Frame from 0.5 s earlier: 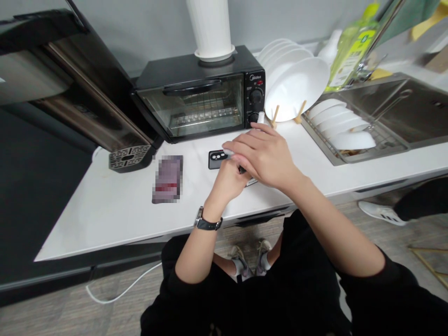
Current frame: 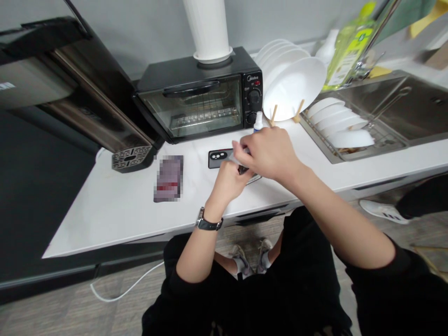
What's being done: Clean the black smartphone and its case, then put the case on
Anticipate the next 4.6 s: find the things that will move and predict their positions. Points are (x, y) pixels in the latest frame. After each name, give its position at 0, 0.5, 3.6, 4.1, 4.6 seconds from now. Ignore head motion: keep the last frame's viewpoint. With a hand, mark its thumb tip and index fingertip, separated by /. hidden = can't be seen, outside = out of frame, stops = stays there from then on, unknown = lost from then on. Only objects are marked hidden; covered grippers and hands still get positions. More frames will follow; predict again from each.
black smartphone: (247, 173) hidden hidden (249, 176) (260, 179)
light gray cleaning cloth: (233, 157) (219, 161) (235, 170) (251, 168) (260, 177)
left hand: (254, 168)/(249, 170) (251, 162)/(251, 155) unknown
right hand: (235, 143)/(245, 152) (220, 154)/(226, 159) (234, 149)/(240, 161) (241, 157)/(248, 168) (259, 154)/(267, 176)

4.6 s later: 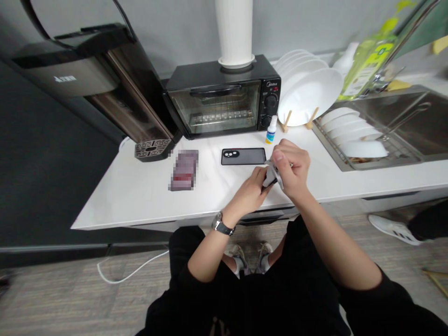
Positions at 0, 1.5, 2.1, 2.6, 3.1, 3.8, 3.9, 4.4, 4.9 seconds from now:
black smartphone: (270, 178) (265, 183) (255, 184) (255, 185) (254, 185) (255, 183) stops
light gray cleaning cloth: (273, 173) (286, 179) (276, 177) (284, 173) (268, 174) (248, 181) (244, 186) (268, 178) (243, 188)
left hand: (272, 184)/(275, 167) (261, 197)/(253, 171) (244, 200)/(244, 172) (245, 199)/(244, 175) (245, 199)/(244, 174) (243, 198)/(235, 161) (238, 195)/(235, 161) (244, 202)/(238, 161) (239, 196)/(238, 162)
right hand: (276, 151)/(279, 173) (288, 163)/(279, 178) (274, 167)/(282, 182) (289, 169)/(284, 162) (275, 181)/(267, 167) (231, 203)/(236, 180) (224, 208)/(228, 186) (268, 200)/(268, 177) (221, 215)/(229, 191)

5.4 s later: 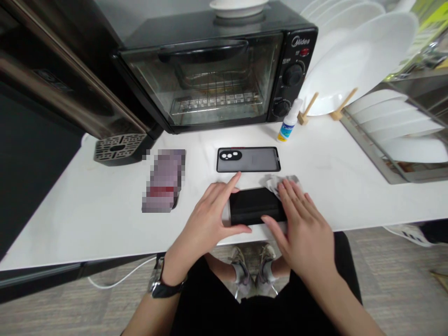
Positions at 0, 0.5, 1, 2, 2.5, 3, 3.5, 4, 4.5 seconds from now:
light gray cleaning cloth: (281, 187) (263, 212) (240, 202) (238, 209) (286, 197) (240, 210) (289, 197) (245, 217) (270, 199)
left hand: (251, 228)/(243, 172) (251, 228)/(243, 172) (240, 212)/(242, 173) (242, 221)/(234, 169) (248, 227)/(233, 166) (246, 224)/(230, 165) (243, 225)/(241, 170) (237, 225)/(238, 170) (248, 228)/(240, 172)
right hand: (262, 216)/(276, 182) (265, 247)/(262, 213) (202, 262)/(226, 208) (221, 261)/(230, 218) (266, 220)/(279, 187) (222, 260)/(231, 216) (284, 220)/(288, 192) (234, 256)/(237, 220) (251, 217)/(264, 187)

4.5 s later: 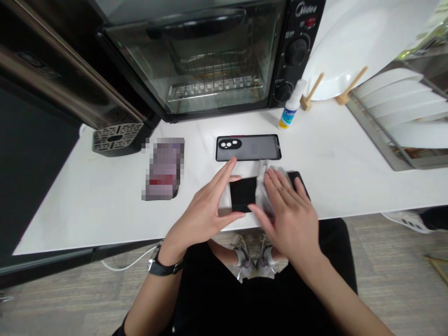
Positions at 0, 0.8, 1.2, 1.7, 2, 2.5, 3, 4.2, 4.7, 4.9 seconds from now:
light gray cleaning cloth: (269, 188) (263, 187) (265, 204) (240, 195) (257, 205) (242, 197) (284, 192) (239, 202) (244, 193) (237, 206)
left hand: (247, 216)/(238, 161) (248, 216)/(238, 161) (245, 214)/(239, 160) (241, 211)/(239, 162) (244, 214)/(241, 161) (241, 212)/(241, 163) (248, 217)/(241, 163) (235, 209)/(241, 163) (244, 211)/(242, 163) (231, 209)/(241, 164)
right hand: (250, 205)/(263, 176) (245, 205)/(261, 176) (262, 235)/(264, 200) (216, 229)/(237, 183) (250, 243)/(254, 204) (213, 236)/(235, 189) (284, 212)/(295, 178) (216, 254)/(231, 202) (223, 224)/(242, 187) (216, 244)/(228, 203)

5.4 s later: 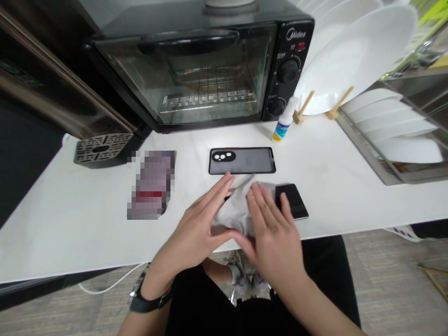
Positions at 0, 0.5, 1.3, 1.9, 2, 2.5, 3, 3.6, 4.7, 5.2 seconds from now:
light gray cleaning cloth: (244, 206) (275, 216) (275, 203) (270, 215) (270, 207) (249, 221) (232, 213) (237, 207) (271, 211) (235, 223)
left hand: (235, 229)/(235, 178) (236, 233)/(234, 179) (232, 228)/(233, 180) (229, 227)/(234, 181) (234, 228)/(235, 181) (227, 226)/(235, 182) (225, 222)/(236, 182) (228, 223)/(237, 183) (236, 226)/(237, 179) (220, 221)/(237, 181)
right hand: (230, 232)/(248, 195) (284, 235)/(285, 204) (273, 220)/(284, 188) (277, 236)/(282, 202) (270, 222)/(282, 187) (247, 262)/(255, 218) (206, 258)/(225, 210) (209, 243)/(235, 198) (269, 242)/(278, 201) (209, 273)/(225, 219)

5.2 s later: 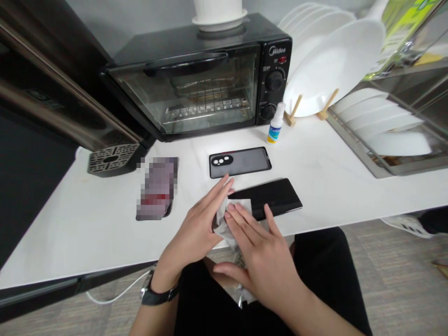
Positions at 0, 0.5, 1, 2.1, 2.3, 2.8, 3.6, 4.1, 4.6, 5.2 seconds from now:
light gray cleaning cloth: (234, 220) (242, 198) (276, 200) (234, 212) (259, 209) (233, 212) (249, 211) (231, 209) (235, 206) (240, 202)
left hand: (220, 220)/(234, 180) (238, 224)/(234, 179) (237, 224)/(233, 178) (227, 221)/(234, 180) (236, 224)/(234, 178) (223, 222)/(233, 179) (236, 225)/(234, 178) (224, 221)/(234, 178) (230, 222)/(234, 178) (239, 224)/(235, 179)
right hand: (211, 266)/(224, 216) (230, 225)/(248, 187) (278, 223)/(282, 190) (207, 256)/(224, 211) (261, 241)/(265, 205) (209, 267)/(224, 217) (255, 247)/(257, 210) (212, 265)/(227, 218) (217, 239)/(240, 193) (223, 229)/(244, 188)

